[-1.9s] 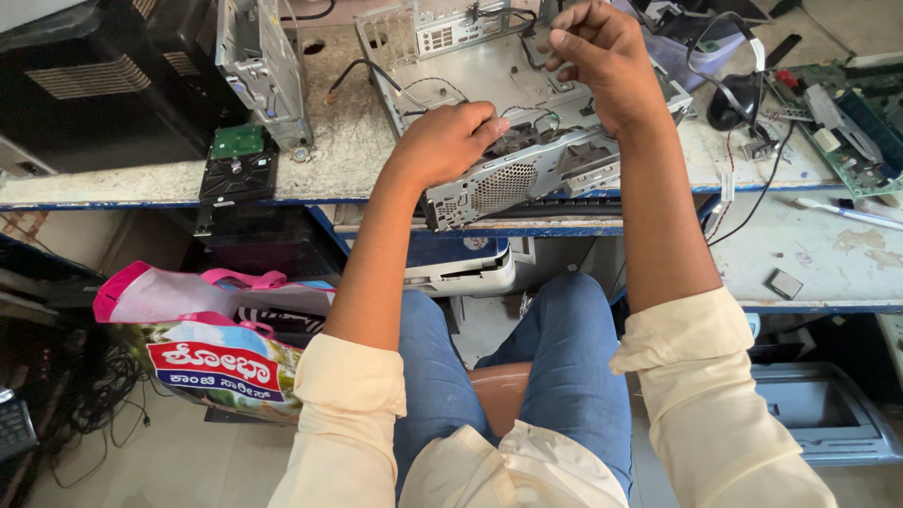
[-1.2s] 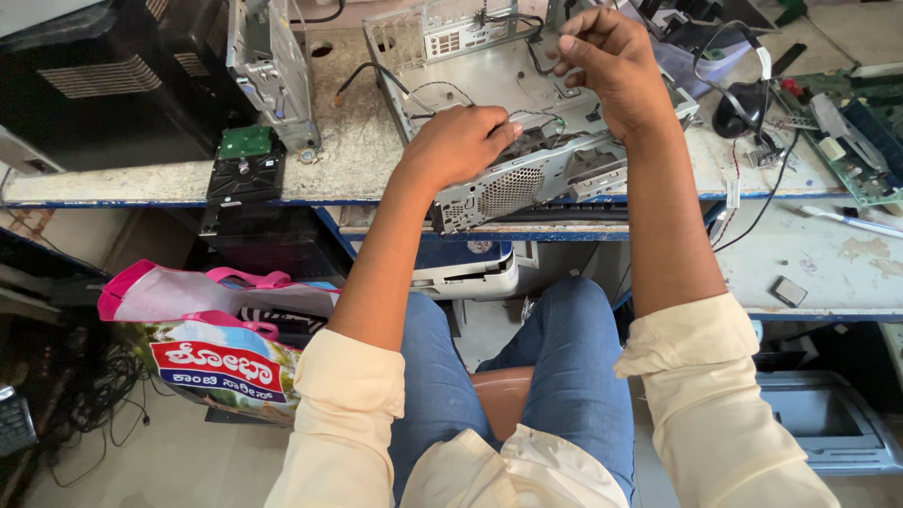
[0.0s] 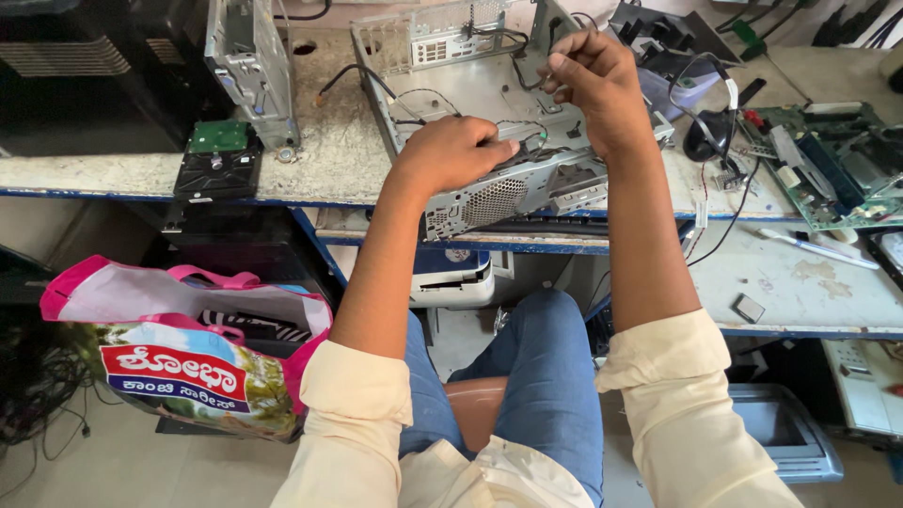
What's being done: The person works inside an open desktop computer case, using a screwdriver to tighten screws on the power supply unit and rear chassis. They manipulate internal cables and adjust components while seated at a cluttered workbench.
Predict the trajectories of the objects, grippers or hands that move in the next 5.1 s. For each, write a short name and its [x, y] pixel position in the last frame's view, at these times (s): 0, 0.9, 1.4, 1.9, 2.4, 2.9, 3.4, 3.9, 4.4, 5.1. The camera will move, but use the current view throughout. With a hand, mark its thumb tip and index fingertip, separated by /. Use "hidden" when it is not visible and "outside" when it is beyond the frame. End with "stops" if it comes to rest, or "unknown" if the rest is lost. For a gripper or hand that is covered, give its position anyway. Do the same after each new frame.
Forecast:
black cooling fan: [505, 152] [500, 155] [498, 147] [499, 150] [500, 152] [501, 157] [485, 121] [487, 99] [565, 40] [521, 71]
left hand: [511, 149]/[478, 164] [520, 157]/[535, 152] [513, 158]/[526, 135] [513, 159]/[523, 150] [514, 162]/[528, 152] [517, 153]/[530, 106] [467, 103]/[465, 118] [464, 81]/[471, 81] [508, 112]/[484, 144] [500, 101]/[476, 157]
right hand: [556, 61]/[559, 57] [554, 62]/[558, 59] [552, 62]/[557, 61] [554, 60]/[557, 57] [553, 59]/[558, 54] [554, 61]/[558, 57] [549, 57]/[556, 58] [511, 117]/[521, 52] [598, 28]/[587, 29] [544, 87]/[542, 54]

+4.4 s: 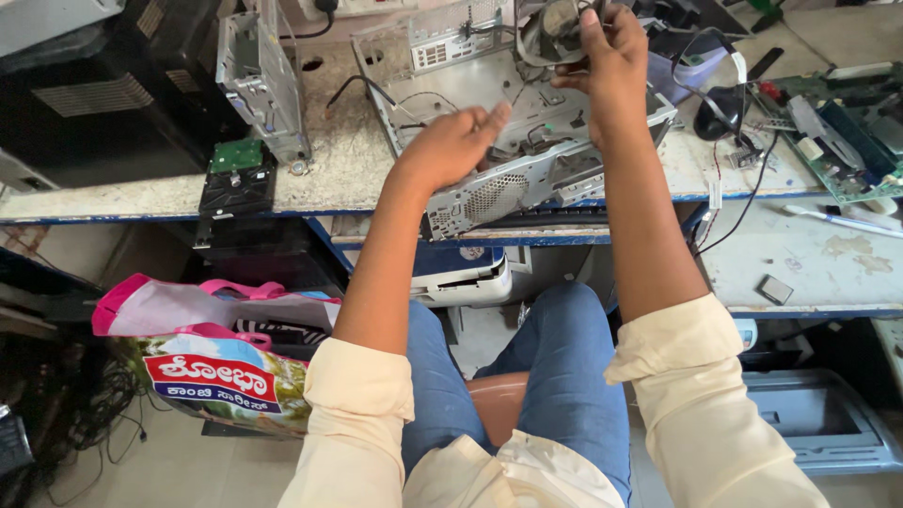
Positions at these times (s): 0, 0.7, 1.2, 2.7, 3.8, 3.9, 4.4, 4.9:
black cooling fan: [559, 31] [515, 66] [587, 22] [464, 154] [493, 155] stops
left hand: [504, 108]/[486, 141] [495, 97]/[478, 154] [471, 155]/[475, 129] [433, 129]/[433, 121] [507, 146]/[500, 149] [498, 148]/[484, 155] [508, 154]/[474, 168] [508, 153]/[481, 171]
right hand: [591, 16]/[580, 18] [539, 80]/[534, 47] [599, 38]/[597, 8] [500, 166]/[487, 130] [525, 62]/[533, 64] stops

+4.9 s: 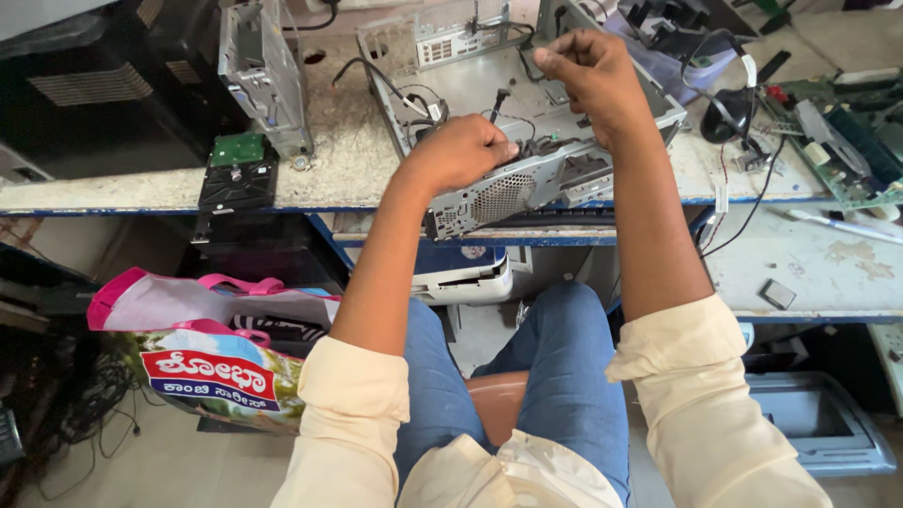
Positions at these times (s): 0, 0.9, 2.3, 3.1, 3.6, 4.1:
left hand: [515, 152]/[487, 170] [513, 153]/[510, 151] [514, 150]/[507, 155] [514, 150]/[507, 154] [514, 145]/[503, 155] [516, 150]/[499, 163]

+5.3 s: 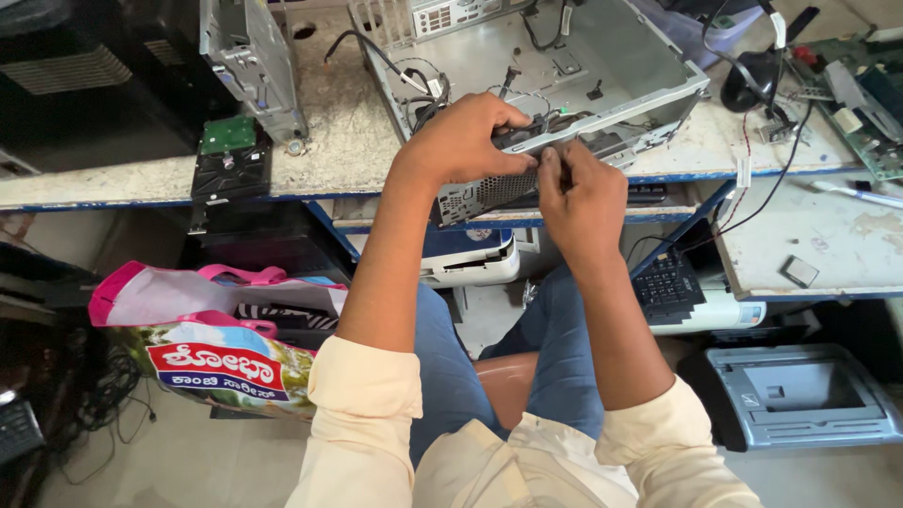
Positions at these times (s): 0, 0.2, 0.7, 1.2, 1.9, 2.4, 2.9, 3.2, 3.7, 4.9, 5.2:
right hand: [548, 151]/[555, 166] [554, 158]/[565, 178] [548, 150]/[557, 170] [546, 152]/[561, 166] [553, 147]/[550, 169] [553, 155]/[553, 180] [553, 152]/[544, 170] [554, 154]/[546, 175] [546, 145]/[547, 178] stops

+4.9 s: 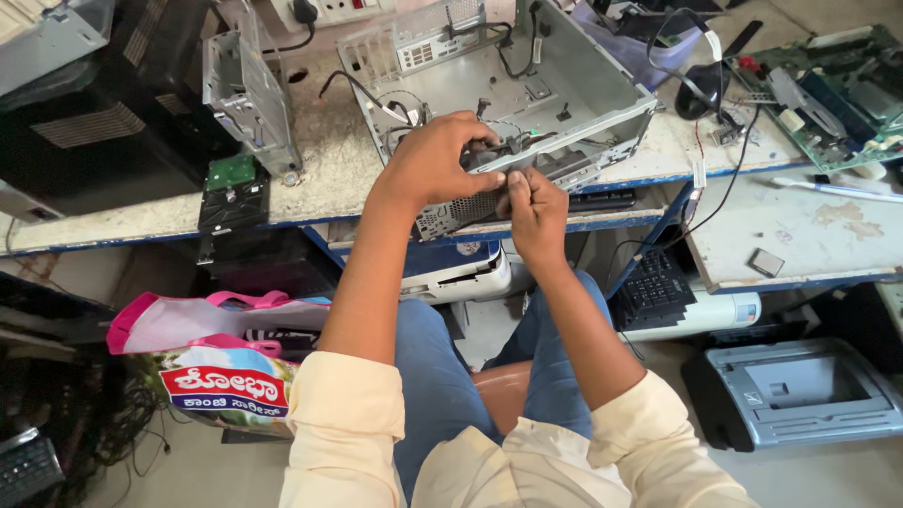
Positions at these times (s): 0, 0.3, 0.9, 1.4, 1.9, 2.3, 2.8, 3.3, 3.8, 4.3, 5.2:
left hand: [498, 183]/[493, 145] [501, 176]/[493, 145] [497, 149]/[487, 151] [504, 153]/[514, 142] [507, 154]/[512, 149] [504, 153]/[510, 150] [504, 154]/[509, 150] [506, 155]/[510, 150] [503, 152]/[502, 147] [505, 154]/[507, 153] [504, 153]/[509, 153]
right hand: [514, 171]/[505, 194] [519, 172]/[509, 194] [524, 182]/[520, 208] [509, 164]/[503, 186] [512, 163]/[517, 178] [513, 174]/[518, 184] [507, 162]/[519, 177] [517, 171]/[521, 184] [518, 173]/[522, 186] [515, 171]/[520, 182] [514, 175]/[519, 197]

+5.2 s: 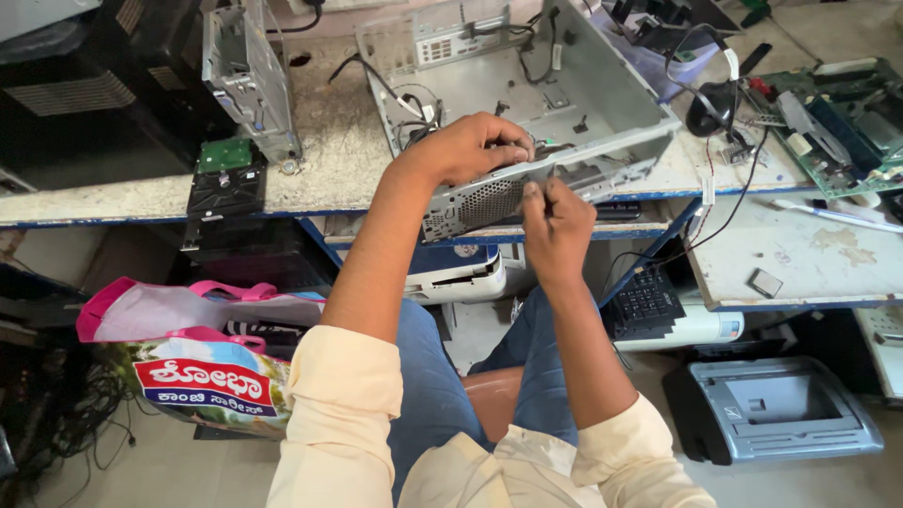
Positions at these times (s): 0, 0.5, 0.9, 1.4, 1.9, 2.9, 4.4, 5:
left hand: [520, 160]/[524, 160] [515, 159]/[506, 131] [503, 200]/[488, 152] [517, 191]/[482, 152] [513, 182]/[481, 150] [514, 191]/[483, 155] [510, 195]/[502, 120] [510, 169]/[495, 113]
right hand: [530, 183]/[533, 206] [534, 167]/[529, 182] [535, 154]/[545, 172] [534, 158]/[530, 176] [533, 164]/[526, 189] [533, 163]/[532, 176] [535, 166]/[538, 182] [536, 172]/[538, 185]

